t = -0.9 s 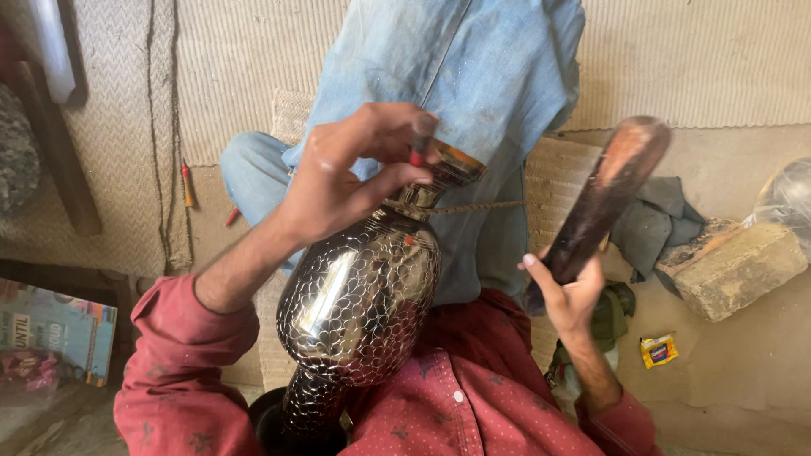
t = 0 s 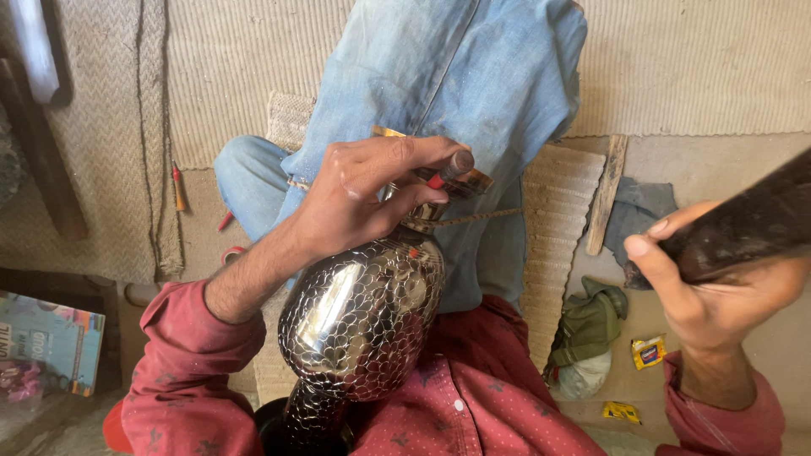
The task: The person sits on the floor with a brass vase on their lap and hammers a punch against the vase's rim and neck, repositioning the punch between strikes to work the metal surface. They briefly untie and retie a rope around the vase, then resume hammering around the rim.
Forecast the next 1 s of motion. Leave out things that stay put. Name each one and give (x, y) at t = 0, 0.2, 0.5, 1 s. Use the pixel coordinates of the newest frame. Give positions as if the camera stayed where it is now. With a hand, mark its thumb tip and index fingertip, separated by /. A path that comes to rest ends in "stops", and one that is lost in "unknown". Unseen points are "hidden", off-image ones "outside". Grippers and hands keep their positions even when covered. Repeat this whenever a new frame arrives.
metal punch with red band: (450, 171) (450, 170) (451, 169) (489, 201)
dark wooden mallet stick: (741, 228) (739, 231) (747, 227) (613, 202)
left hand: (433, 192)/(452, 150) (434, 191)/(453, 149) (439, 192)/(456, 145) (443, 209)/(503, 179)
right hand: (642, 235)/(677, 238) (655, 241)/(677, 235) (647, 237)/(668, 232) (612, 241)/(669, 207)

